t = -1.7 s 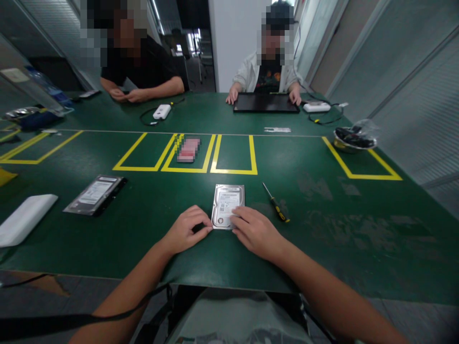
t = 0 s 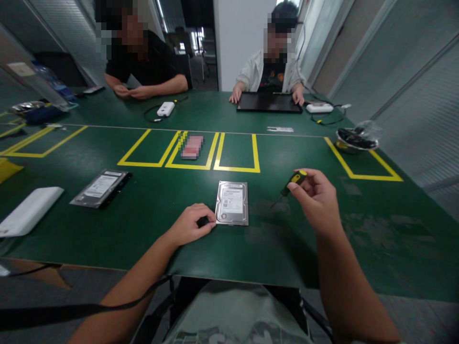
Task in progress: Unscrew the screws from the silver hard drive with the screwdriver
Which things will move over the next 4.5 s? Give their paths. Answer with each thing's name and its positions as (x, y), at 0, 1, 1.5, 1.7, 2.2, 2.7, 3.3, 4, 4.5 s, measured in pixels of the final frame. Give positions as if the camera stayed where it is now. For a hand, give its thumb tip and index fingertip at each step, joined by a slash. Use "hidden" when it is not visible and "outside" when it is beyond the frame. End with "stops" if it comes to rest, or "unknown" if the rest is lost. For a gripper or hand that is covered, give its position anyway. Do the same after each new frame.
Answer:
black and yellow screwdriver: (288, 187) (224, 200) (223, 200) (223, 201) (224, 200) (223, 199) (224, 206) (216, 206) (210, 208)
right hand: (290, 184)/(296, 174) (224, 203)/(220, 184) (222, 202)/(219, 186) (222, 202)/(219, 186) (221, 201)/(221, 186) (219, 198)/(224, 191) (221, 208)/(221, 200) (214, 209)/(208, 198) (207, 209)/(202, 206)

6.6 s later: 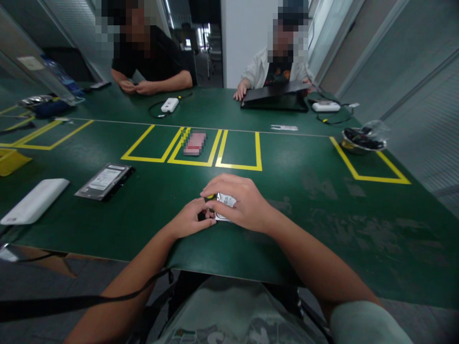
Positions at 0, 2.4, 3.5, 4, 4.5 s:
black and yellow screwdriver: (210, 201) (208, 209) (204, 215) stops
right hand: (210, 203)/(201, 198) (214, 205)/(201, 206) (209, 212)/(198, 208) (205, 218)/(200, 212) (207, 213)/(199, 208)

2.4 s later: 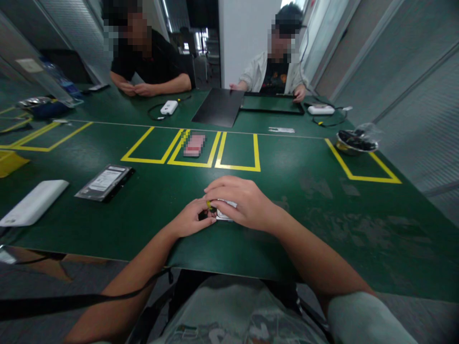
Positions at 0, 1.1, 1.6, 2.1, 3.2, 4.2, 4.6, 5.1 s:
right hand: (216, 203)/(204, 204) (211, 209)/(202, 206) (208, 215)/(203, 210) (210, 210)/(202, 205) (207, 210)/(198, 205) (213, 201)/(199, 198) (212, 203)/(197, 199) (207, 208)/(198, 197)

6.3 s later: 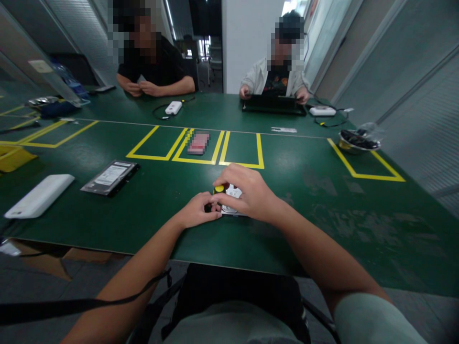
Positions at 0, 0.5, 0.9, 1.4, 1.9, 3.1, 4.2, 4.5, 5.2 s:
black and yellow screwdriver: (219, 193) (220, 191) (223, 189) (285, 180) (284, 189) (288, 196) stops
left hand: (221, 214)/(217, 212) (221, 215)/(218, 211) (221, 216)/(217, 212) (221, 217)/(218, 212) (222, 217)/(217, 211) (206, 196)/(201, 199) (130, 181)/(135, 179) (123, 182)/(132, 178) (126, 182)/(130, 184)
right hand: (215, 196)/(217, 191) (214, 193)/(219, 191) (217, 195)/(217, 183) (280, 180)/(285, 178) (284, 197)/(285, 190) (246, 230)/(242, 201) stops

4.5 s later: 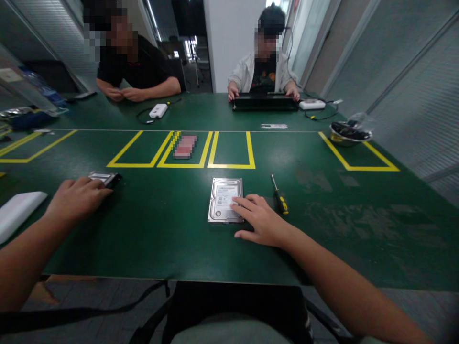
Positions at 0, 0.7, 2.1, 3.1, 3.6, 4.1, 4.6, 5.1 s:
left hand: (99, 195)/(111, 191) (102, 196)/(108, 198) (127, 194)/(124, 196) (173, 198)/(169, 199) (223, 217)/(227, 215) (241, 220)/(240, 220) (245, 222)/(243, 223) (245, 222)/(244, 221)
right hand: (237, 235)/(230, 207) (237, 235)/(230, 207) (237, 235)/(230, 207) (237, 236)/(230, 208) (241, 233)/(234, 205) (244, 232)/(238, 204) (246, 232)/(242, 201) (250, 227)/(246, 198)

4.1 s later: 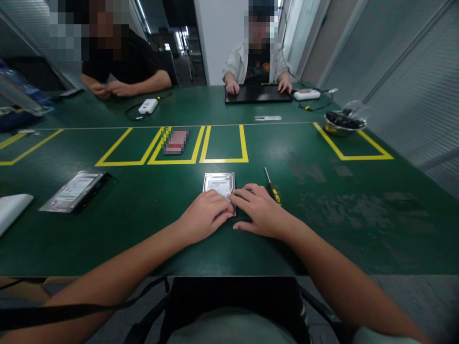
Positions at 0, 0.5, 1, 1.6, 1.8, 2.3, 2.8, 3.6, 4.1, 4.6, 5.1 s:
black and yellow screwdriver: (273, 189) (273, 189) (273, 189) (273, 189) (270, 182) (276, 172) (258, 179) (244, 187) (238, 189) (219, 189) hidden
right hand: (235, 226)/(228, 198) (237, 225)/(233, 194) (241, 220)/(237, 192) (264, 202)/(267, 187) (271, 202)/(270, 189) (275, 177)/(273, 169) (269, 182)/(275, 164) (252, 194)/(257, 175) (248, 194)/(252, 174) (240, 197)/(236, 178) (240, 200)/(231, 185)

